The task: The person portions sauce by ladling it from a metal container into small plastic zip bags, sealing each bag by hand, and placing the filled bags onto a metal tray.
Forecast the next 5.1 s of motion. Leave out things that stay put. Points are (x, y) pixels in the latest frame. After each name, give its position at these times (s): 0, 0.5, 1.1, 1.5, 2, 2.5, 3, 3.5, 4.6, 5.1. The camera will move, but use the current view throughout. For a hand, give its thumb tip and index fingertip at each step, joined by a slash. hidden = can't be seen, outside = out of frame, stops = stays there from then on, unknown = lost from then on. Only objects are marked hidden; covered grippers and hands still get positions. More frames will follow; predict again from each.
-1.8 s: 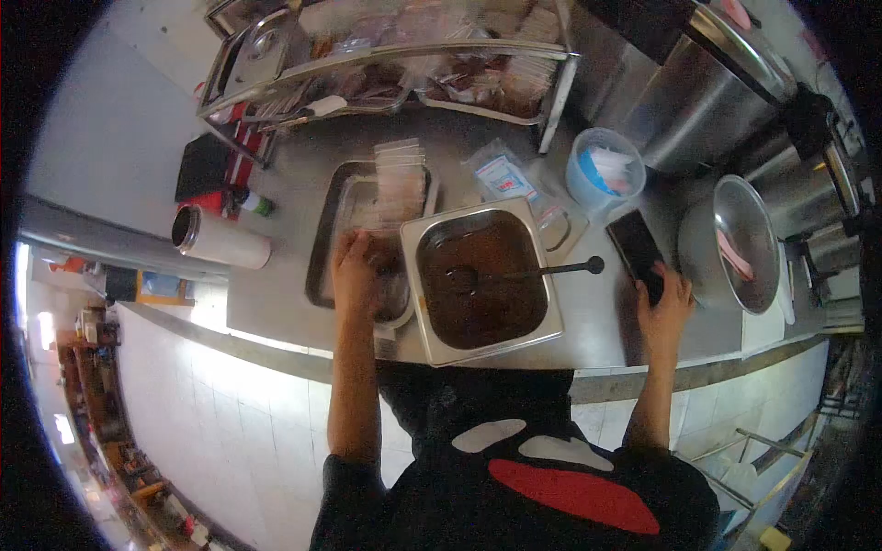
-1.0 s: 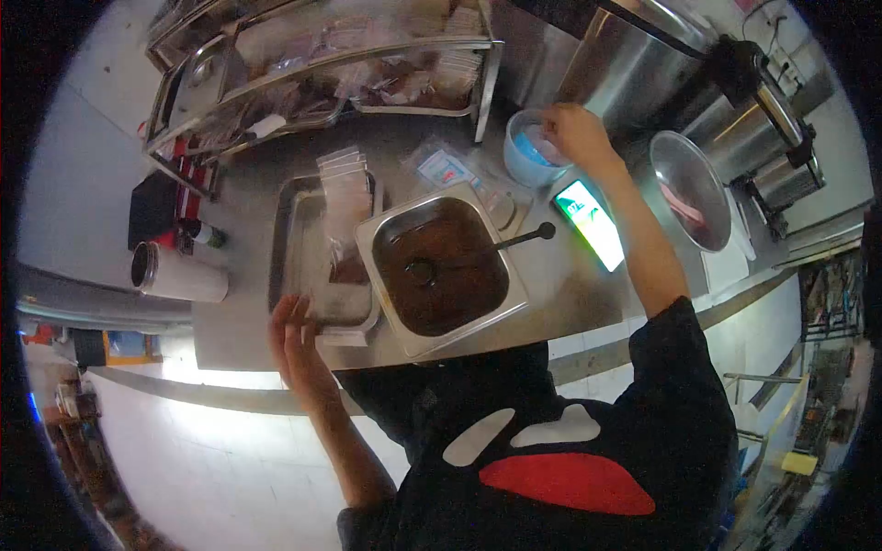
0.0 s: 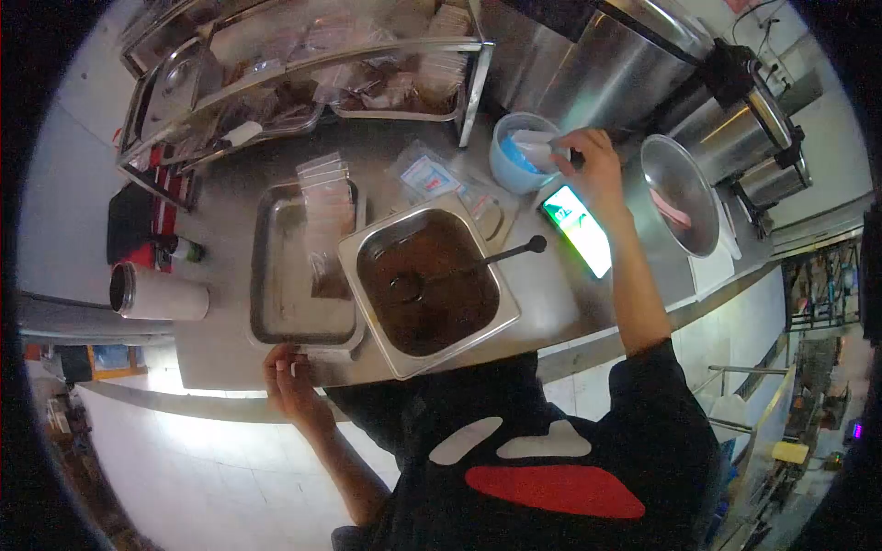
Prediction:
small clear zip bag: (546, 146) (532, 142) (539, 143) (436, 397) (370, 428) (350, 416) (372, 406) (366, 409) (380, 387) (402, 393)
left hand: (277, 362)/(285, 348) (291, 382)/(299, 371) (293, 386)/(303, 374) (380, 439)/(365, 387) (385, 427)/(365, 420) (329, 423)/(301, 430) (378, 422)/(367, 416) (369, 423)/(355, 411) (383, 403)/(364, 403) (404, 405)/(395, 397)
right hand: (555, 159)/(561, 145) (543, 159)/(539, 145) (551, 139)/(551, 129) (445, 393)/(438, 384) (407, 421)/(395, 409) (389, 409)/(385, 400) (386, 418)/(391, 407) (377, 417)/(379, 408) (393, 381)/(382, 373) (432, 410)/(415, 397)

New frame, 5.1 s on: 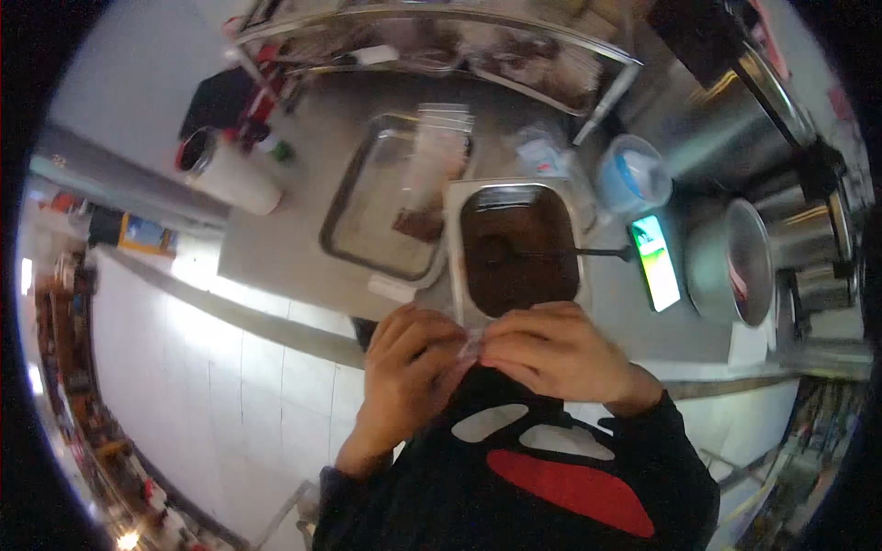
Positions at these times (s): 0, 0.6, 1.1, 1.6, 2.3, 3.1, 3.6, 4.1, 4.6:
black ladle: (557, 252) (557, 252) (557, 252) (557, 252) (557, 252) (563, 257) (566, 267) (570, 276) (571, 277)
small clear zip bag: (471, 344) (462, 359) (451, 371) (441, 372) (425, 356) (435, 354) (425, 332) (434, 314) (429, 313)
left hand: (464, 358)/(462, 346) (463, 368)/(461, 354) (458, 377)/(459, 332) (464, 371)/(447, 342) (471, 354)/(436, 328) (458, 363)/(432, 341) (443, 354)/(418, 336) (470, 316)/(447, 295) (463, 313)/(439, 295)
right hand: (494, 371)/(486, 351) (504, 382)/(492, 364) (471, 438)/(469, 388) (499, 432)/(481, 371) (660, 261)/(669, 249) (575, 269)/(580, 246) (577, 272)/(570, 260) (608, 282)/(611, 274) (610, 281)/(614, 277)

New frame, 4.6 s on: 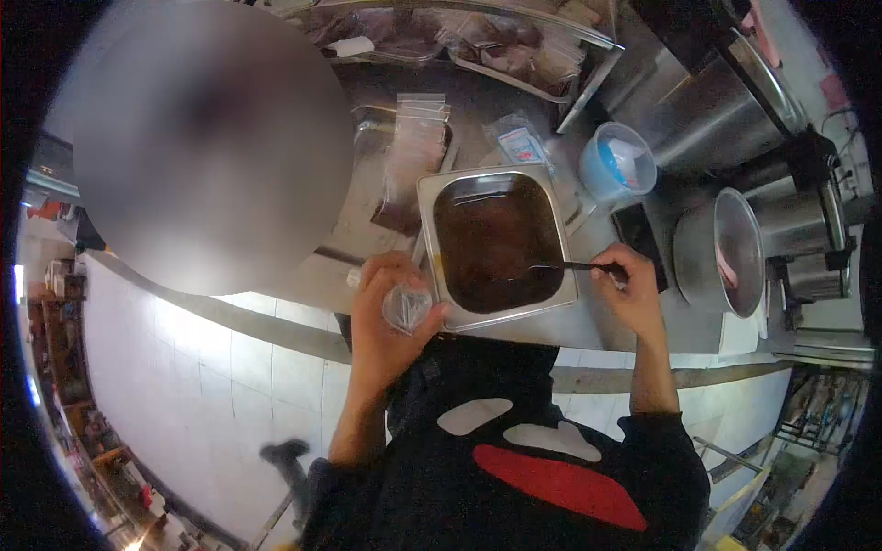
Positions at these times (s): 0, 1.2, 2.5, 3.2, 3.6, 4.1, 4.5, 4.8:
black ladle: (554, 267) (546, 230) (568, 236) (554, 256) stops
small clear zip bag: (407, 307) (437, 281) (456, 273) (483, 285) (475, 286) (558, 267) (625, 302) (626, 261)
left hand: (442, 307)/(417, 288) (471, 283)/(445, 257) (500, 278)/(459, 217) (539, 303)/(517, 271) (357, 343)/(496, 208) (269, 304)/(397, 183) (206, 492)/(519, 548) outside
right hand: (594, 271)/(599, 267) (604, 248)/(611, 234) (625, 262)/(635, 246) (562, 278)/(573, 243) (500, 298)/(506, 273) (550, 269)/(558, 242) (631, 292)/(627, 265) (623, 263)/(612, 246)

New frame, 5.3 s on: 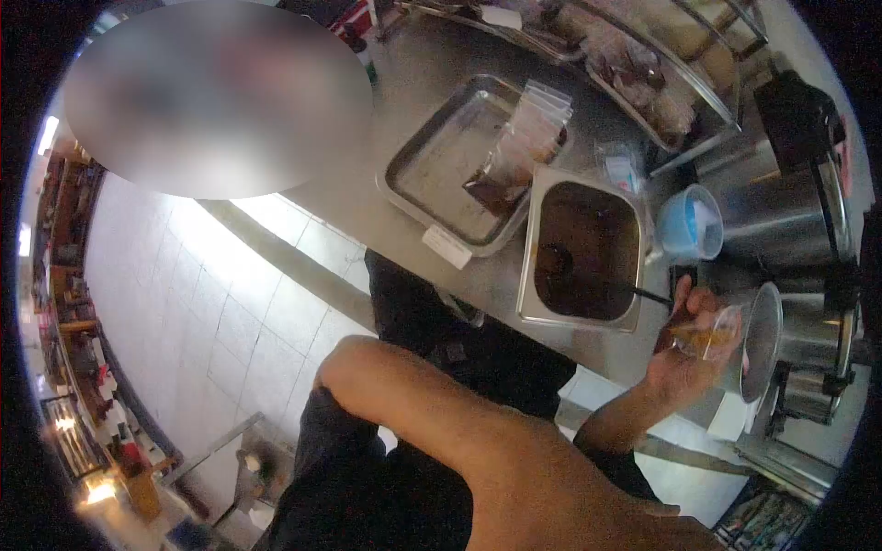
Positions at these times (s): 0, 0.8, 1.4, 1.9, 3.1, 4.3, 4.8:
small clear zip bag: (704, 336) (611, 341) (589, 322) (575, 286) (562, 295) (551, 306) (515, 303)
right hand: (728, 325)/(707, 313) (657, 329)/(617, 313) (654, 302)/(602, 281) (604, 290)/(645, 242) (596, 314)/(645, 248) (578, 318)/(715, 284) (620, 475)/(788, 463)

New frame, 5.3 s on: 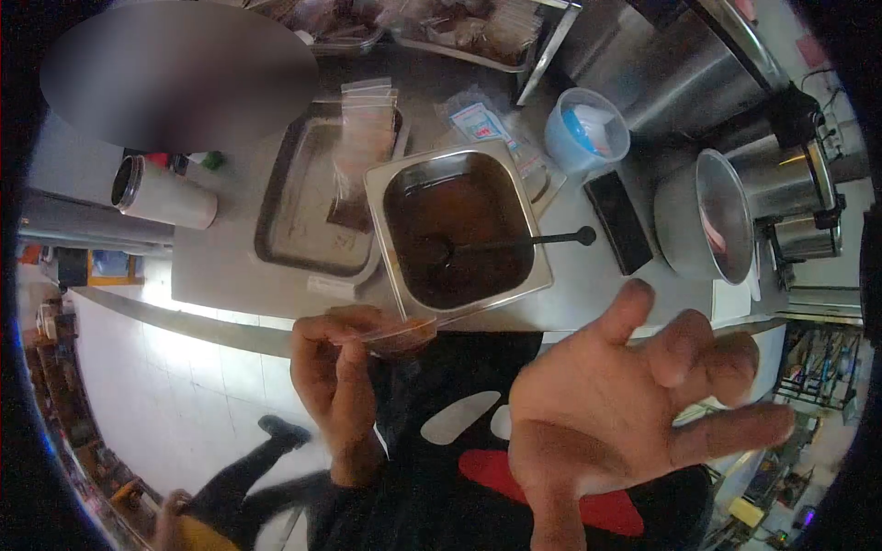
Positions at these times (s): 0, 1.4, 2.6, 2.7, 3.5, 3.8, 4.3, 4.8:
small clear zip bag: (397, 336) (303, 299) (344, 213) stops
left hand: (350, 338)/(349, 327) (256, 296)/(262, 293) (254, 348)/(249, 337) (300, 351)/(301, 342) (347, 356)/(358, 347) (339, 343)/(346, 338) (332, 313)/(327, 311) (336, 308)/(332, 302)
right hand: outside/(788, 419) (491, 313)/(538, 194) (500, 418)/(453, 362) (487, 388)/(479, 351) (528, 338)/(527, 330) (529, 336)/(529, 328) (528, 352)/(526, 344) (621, 149)/(622, 135)

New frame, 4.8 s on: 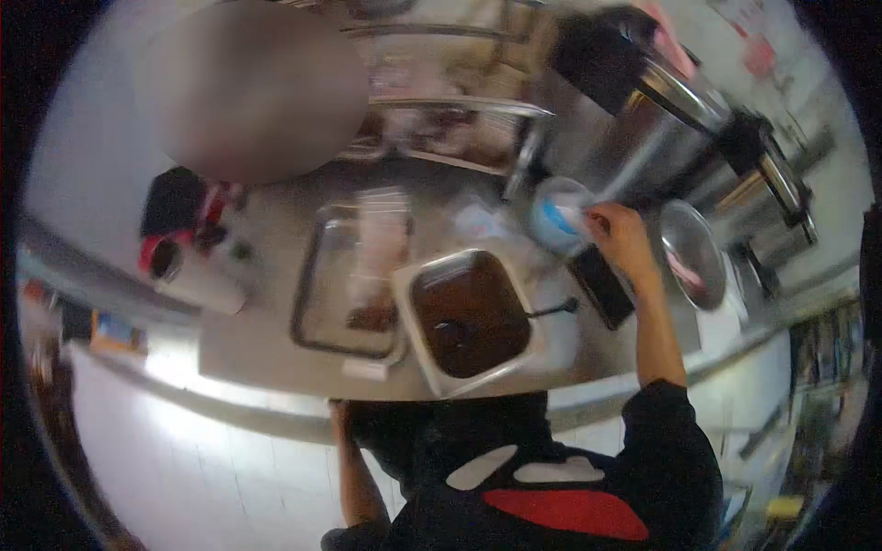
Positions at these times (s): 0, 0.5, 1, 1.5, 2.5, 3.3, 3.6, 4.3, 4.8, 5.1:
small clear zip bag: (579, 220) (577, 197) (608, 187) (467, 418) (425, 427) (424, 410) (417, 404) (408, 409) (431, 380) (432, 419)
left hand: (351, 391)/(346, 386) (364, 413)/(351, 424) (308, 429)/(314, 422) (466, 449)/(444, 401) (423, 426)/(426, 406) (433, 435)/(416, 426) (426, 435)/(415, 427) (433, 432)/(418, 428) (415, 422)/(394, 419) (429, 420)/(422, 407)
right hand: (592, 224)/(591, 212) (591, 200)/(589, 194) (619, 181)/(620, 179) (488, 425)/(476, 399) (437, 449)/(437, 420) (435, 430)/(439, 418) (435, 433)/(439, 422) (433, 431)/(444, 422) (444, 385)/(439, 380) (448, 425)/(441, 415)

